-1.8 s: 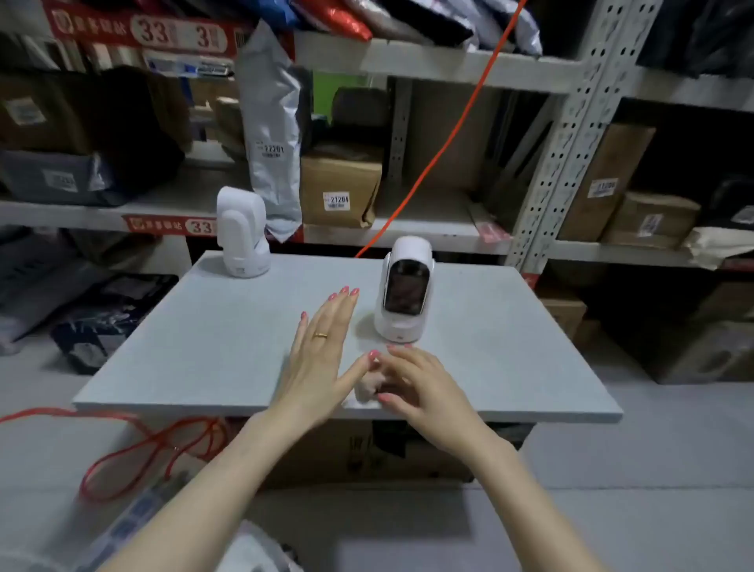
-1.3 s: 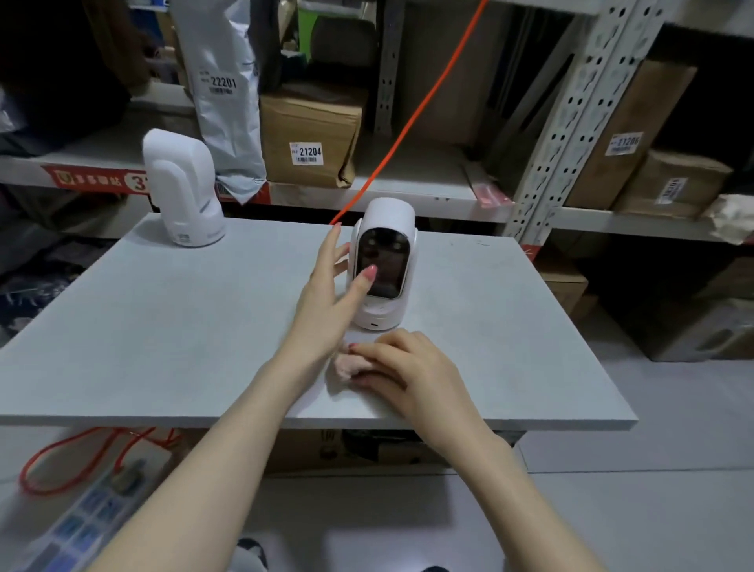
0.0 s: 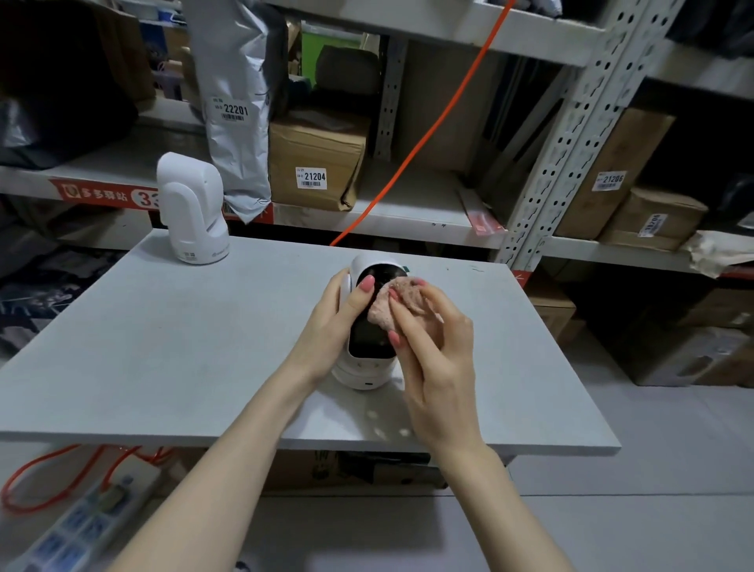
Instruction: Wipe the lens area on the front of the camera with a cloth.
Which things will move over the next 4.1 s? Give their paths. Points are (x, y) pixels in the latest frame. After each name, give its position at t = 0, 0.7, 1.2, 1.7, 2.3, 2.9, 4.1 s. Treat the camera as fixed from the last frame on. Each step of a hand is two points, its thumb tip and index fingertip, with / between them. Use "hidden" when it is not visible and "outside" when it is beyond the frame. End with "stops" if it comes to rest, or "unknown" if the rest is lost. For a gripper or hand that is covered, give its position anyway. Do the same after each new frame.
small pink cloth: (395, 302) (395, 291) (393, 277) (378, 281) (374, 284) (373, 338) (379, 351)
left hand: (374, 278)/(379, 267) (363, 273)/(374, 258) (367, 273)/(377, 250) (362, 271)/(373, 250) (358, 274)/(370, 249) stops
right hand: (399, 326)/(396, 292) (396, 315)/(395, 284) (402, 292)/(398, 267) (391, 293)/(390, 271) (380, 292)/(380, 279) (375, 346)/(370, 337) (381, 365)/(373, 354)

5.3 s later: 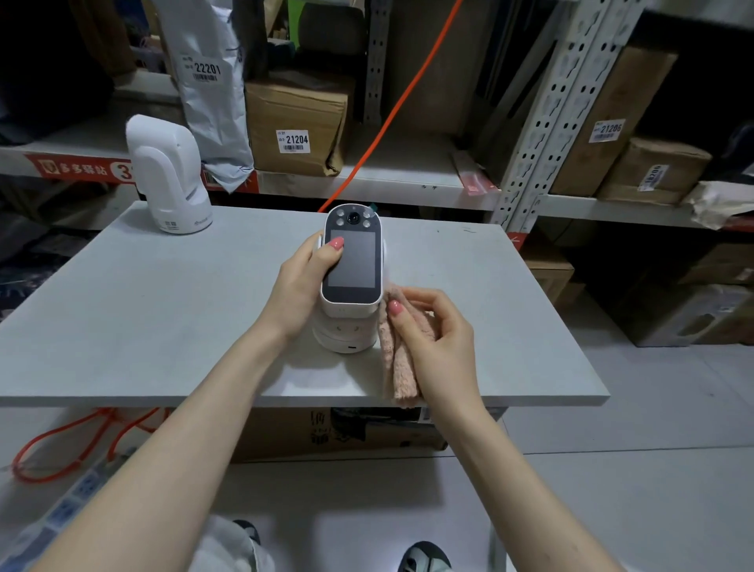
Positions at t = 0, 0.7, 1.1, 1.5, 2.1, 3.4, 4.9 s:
white security camera with black screen: (350, 278) (350, 274) (343, 269) (342, 270) (348, 262) (347, 261) (338, 261)
small pink cloth: (401, 350) (397, 355) (385, 314) (389, 303) (383, 302) (378, 304) (391, 302)
left hand: (341, 242)/(347, 256) (339, 230)/(355, 244) (328, 217)/(342, 199) (331, 230)/(335, 198) (340, 225)/(316, 178) (362, 231)/(321, 190) (339, 231)/(308, 202)
right hand: (392, 306)/(392, 297) (386, 317)/(385, 306) (375, 308)/(377, 294) (376, 290)/(379, 272) (370, 289)/(367, 275) (362, 287)/(366, 279) (372, 296)/(370, 283)

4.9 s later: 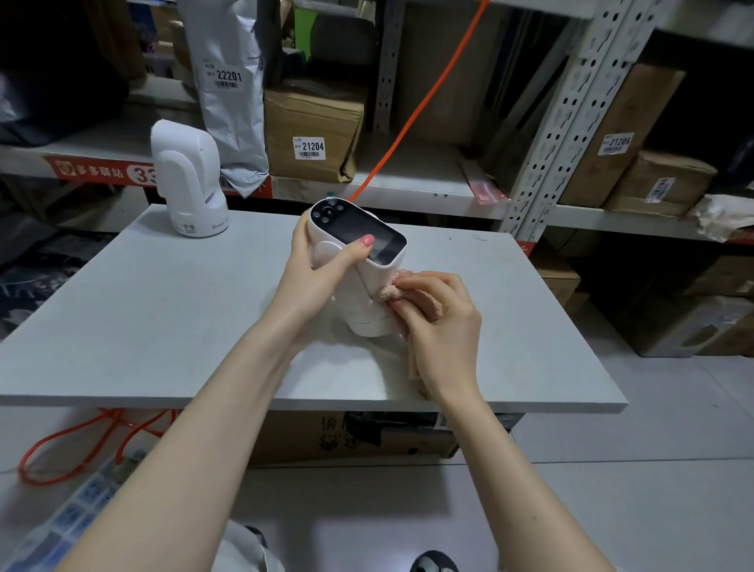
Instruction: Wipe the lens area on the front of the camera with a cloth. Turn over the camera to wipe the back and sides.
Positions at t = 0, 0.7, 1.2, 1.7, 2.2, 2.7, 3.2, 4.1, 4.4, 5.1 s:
white security camera with black screen: (363, 267) (391, 283) (379, 285) (348, 283) (346, 273) (352, 286) (352, 290) (359, 275) (376, 283) (363, 276)
small pink cloth: (415, 308) (434, 309) (426, 306) (400, 305) (396, 305) (408, 296) (402, 304) (408, 291) (422, 250) (390, 248)
left hand: (366, 237)/(334, 208) (404, 271)/(369, 201) (362, 265)/(365, 214) (313, 242)/(314, 226) (380, 274)/(322, 237) (362, 327)/(350, 237) (370, 327)/(355, 232) (377, 301)/(357, 214) (389, 317)/(375, 237) (380, 301)/(352, 231)
right hand: (396, 302)/(395, 289) (445, 260)/(441, 246) (442, 237)/(417, 261) (407, 237)/(406, 238) (405, 237)/(390, 251) (415, 228)/(413, 240) (398, 276)/(396, 251) (409, 276)/(410, 249) (420, 246)/(422, 221) (387, 242)/(387, 233)

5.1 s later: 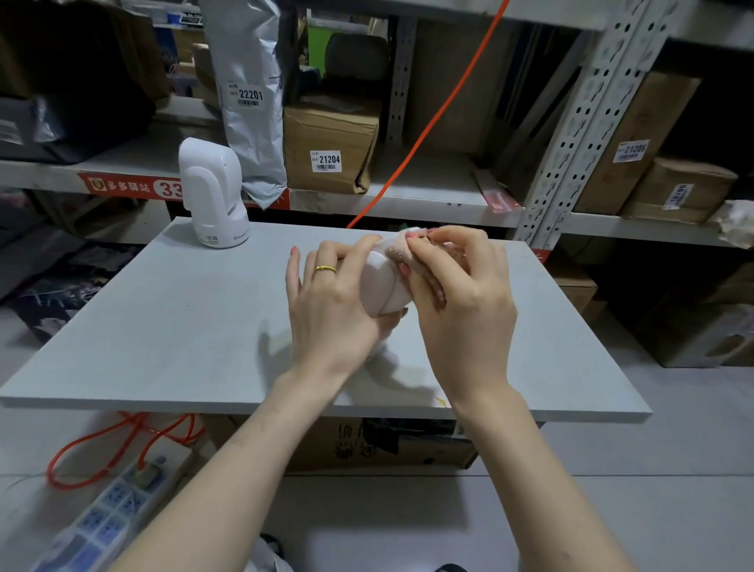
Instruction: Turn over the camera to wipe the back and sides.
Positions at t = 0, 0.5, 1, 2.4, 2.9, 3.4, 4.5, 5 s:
white security camera with black screen: (383, 284) (389, 290) (359, 284) (364, 297) (361, 299) (357, 302) (355, 303) (363, 300)
small pink cloth: (411, 257) (404, 240) (384, 246) (384, 263) (387, 274) (366, 285) (364, 275) (396, 294)
left hand: (399, 309)/(372, 241) (405, 307)/(381, 262) (387, 295)/(342, 255) (382, 306)/(373, 275) (372, 297)/(375, 267) (346, 262)/(375, 267) (358, 243)/(357, 272) (350, 241)/(346, 282)
right hand: (408, 251)/(408, 242) (404, 236)/(399, 229) (380, 251)/(378, 238) (397, 271)/(390, 252) (388, 281)/(385, 261) (368, 294)/(369, 281) (370, 284)/(371, 262) (396, 300)/(398, 282)

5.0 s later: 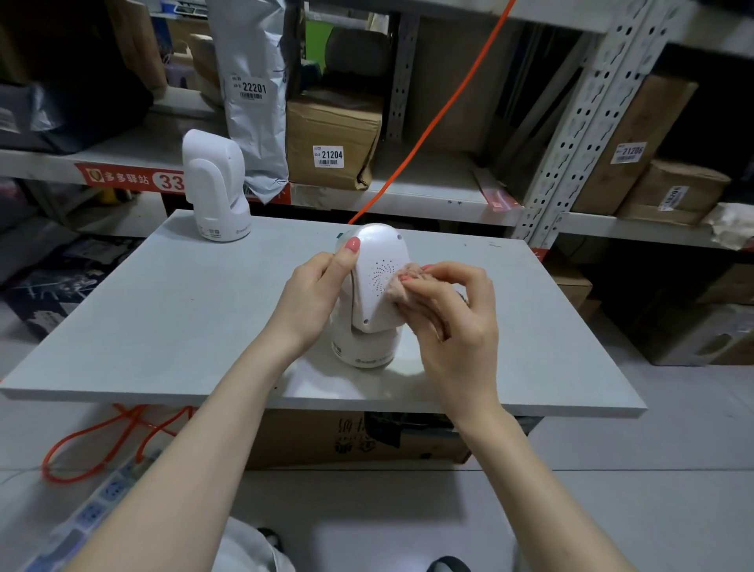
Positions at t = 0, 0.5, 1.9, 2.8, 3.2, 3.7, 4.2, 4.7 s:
small pink cloth: (404, 289) (400, 307) (431, 353) (435, 340) (436, 334) (435, 323) (384, 313) (378, 302)
left hand: (359, 237)/(351, 278) (358, 236)/(352, 275) (396, 263)/(353, 212) (373, 233)/(370, 252) (363, 236)/(364, 257) (378, 235)/(360, 255) (390, 243)/(350, 254) (386, 243)/(352, 256)
right hand: (404, 295)/(407, 277) (402, 310)/(397, 305) (428, 314)/(423, 296) (435, 294)/(434, 281) (436, 290)/(433, 274) (440, 284)/(436, 263) (391, 316)/(379, 314) (385, 305)/(376, 309)

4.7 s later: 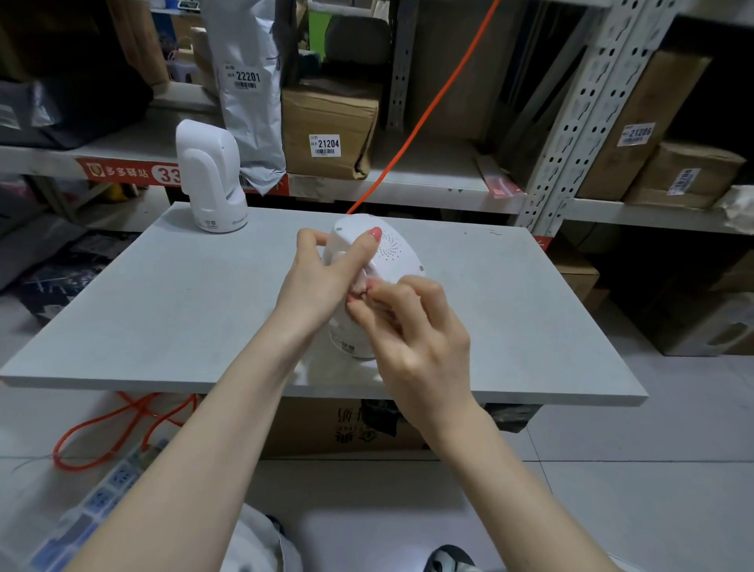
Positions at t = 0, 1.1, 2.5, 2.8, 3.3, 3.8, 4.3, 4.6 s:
white security camera with black screen: (368, 276) (392, 291) (361, 283) (366, 273) (365, 279) stops
small pink cloth: (364, 287) (440, 330) (385, 259) (355, 297) (355, 311) (368, 317) (398, 315) (403, 270)
left hand: (373, 228)/(341, 242) (411, 294)/(405, 212) (371, 243)/(371, 212) (370, 241)/(371, 212) (376, 243)/(372, 211) stops
right hand: (371, 290)/(362, 294) (439, 257)/(428, 257) (390, 268)/(399, 248) (365, 298)/(365, 290) (354, 315)/(351, 312) (366, 321)/(372, 318) (407, 326)/(399, 300) (405, 277)/(406, 256)

